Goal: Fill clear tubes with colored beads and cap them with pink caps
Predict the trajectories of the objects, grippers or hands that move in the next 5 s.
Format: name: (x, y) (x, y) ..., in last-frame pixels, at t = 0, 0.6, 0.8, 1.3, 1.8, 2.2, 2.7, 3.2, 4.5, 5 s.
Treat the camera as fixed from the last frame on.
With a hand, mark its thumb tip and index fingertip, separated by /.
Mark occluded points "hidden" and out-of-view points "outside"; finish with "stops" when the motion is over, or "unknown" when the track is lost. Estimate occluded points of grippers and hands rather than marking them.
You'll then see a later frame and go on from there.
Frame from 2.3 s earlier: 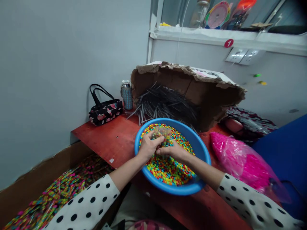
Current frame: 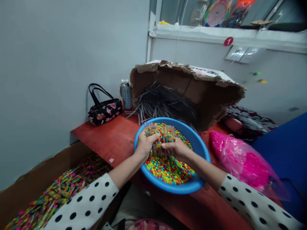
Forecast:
large bundle of clear bead tubes: (152, 136) (153, 138) (150, 135) (144, 135) (145, 132) (143, 144) outside (135, 157) (149, 137) (146, 135)
small bundle of clear bead tubes: (168, 139) (165, 137) (167, 137) (168, 139) (166, 157) (180, 135) (176, 158) (165, 150) (170, 146) (172, 135)
left hand: (160, 134)/(156, 128) (165, 136)/(158, 129) (159, 133)/(152, 126) (153, 132)/(151, 131) (156, 134)/(147, 124) (157, 149)/(146, 133) outside/(168, 227) (145, 157)/(142, 141) (159, 136)/(154, 133) (158, 136)/(155, 132)
right hand: (162, 146)/(161, 142) (160, 148)/(159, 143) (161, 142)/(162, 140) (164, 140)/(163, 138) (169, 166)/(169, 161) (173, 144)/(173, 140) (181, 173)/(171, 159) (166, 156)/(162, 155) (177, 148)/(173, 149) (167, 145)/(165, 139)

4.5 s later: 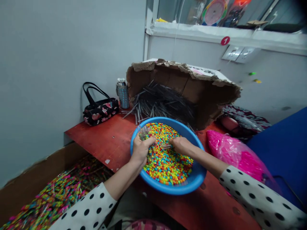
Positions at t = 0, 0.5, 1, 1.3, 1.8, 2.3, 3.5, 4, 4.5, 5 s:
large bundle of clear bead tubes: (146, 137) (143, 136) (147, 139) (145, 138) (150, 142) (146, 142) (149, 143) (151, 145) (150, 144) (147, 141)
small bundle of clear bead tubes: (167, 146) (169, 135) (165, 139) (166, 136) (164, 140) (166, 146) (168, 138) (164, 139) (163, 141) (167, 141)
right hand: (174, 148)/(170, 149) (164, 146)/(162, 139) (159, 144)/(157, 138) (161, 142)/(160, 138) (158, 144)/(159, 143) (172, 147)/(170, 149) (162, 142)/(161, 138) (157, 144)/(160, 143) (156, 146)/(160, 149) (172, 146)/(167, 146)

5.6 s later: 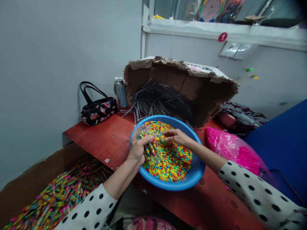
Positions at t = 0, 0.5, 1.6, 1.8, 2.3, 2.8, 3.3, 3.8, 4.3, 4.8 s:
large bundle of clear bead tubes: (146, 141) (146, 141) (147, 140) (149, 140) (157, 145) (224, 166) (221, 195) (218, 192) (217, 188) (215, 186)
small bundle of clear bead tubes: (166, 136) (168, 133) (165, 136) (166, 134) (170, 131) (241, 165) hidden hidden hidden hidden
small pink cap: hidden hidden hidden hidden hidden hidden (232, 179) (243, 179) (238, 183) (234, 178)
left hand: (154, 136)/(149, 132) (153, 136)/(150, 133) (153, 136)/(149, 133) (155, 136)/(151, 131) (166, 142)/(162, 135) (243, 172)/(219, 146) (231, 194)/(219, 181) (229, 191)/(218, 179) (227, 187)/(217, 176) unknown
right hand: (165, 140)/(163, 137) (167, 134)/(167, 131) (163, 137)/(164, 135) (162, 136)/(164, 133) (166, 135)/(170, 132) (255, 171)/(244, 162) (235, 187)/(227, 182) (252, 184)/(244, 178) (243, 188)/(238, 177) (236, 180)/(233, 176)

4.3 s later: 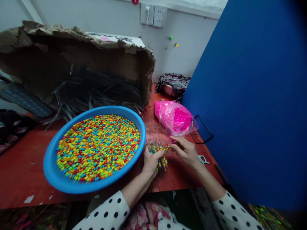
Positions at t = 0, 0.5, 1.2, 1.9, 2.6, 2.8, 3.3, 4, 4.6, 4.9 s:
small pink cap: hidden hidden hidden (175, 141) (172, 140) (169, 141) (168, 143) (173, 140) hidden hidden
right hand: (173, 145)/(170, 138) (171, 140)/(170, 138) (174, 141)/(171, 140) (178, 141)/(176, 140) (176, 139)/(173, 137) (172, 139)/(169, 139) (170, 143)/(166, 143) (175, 138)/(175, 137) (172, 140)/(170, 137) (173, 140)/(172, 137)

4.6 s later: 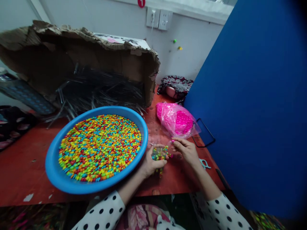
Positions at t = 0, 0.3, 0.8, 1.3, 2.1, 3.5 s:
left hand: (168, 162)/(163, 148) (169, 164)/(164, 150) (170, 166)/(167, 152) (171, 166)/(168, 152) (168, 159)/(161, 148) (172, 157)/(166, 141)
right hand: (174, 143)/(172, 139) (175, 143)/(174, 140) (175, 143)/(174, 139) (176, 142)/(173, 140) (169, 142)/(169, 139) (171, 149)/(169, 147)

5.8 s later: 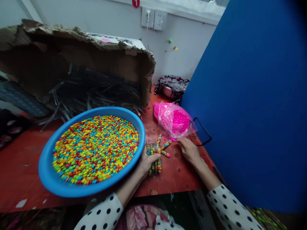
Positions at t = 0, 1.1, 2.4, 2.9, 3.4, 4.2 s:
large bundle of clear bead tubes: hidden (160, 157) (155, 157) (153, 158) (155, 157) (158, 154)
right hand: (179, 143)/(175, 143) (168, 146)/(168, 144) (168, 146)/(167, 143) (165, 138)/(164, 137) (167, 144)/(166, 141) (166, 150)/(163, 145)

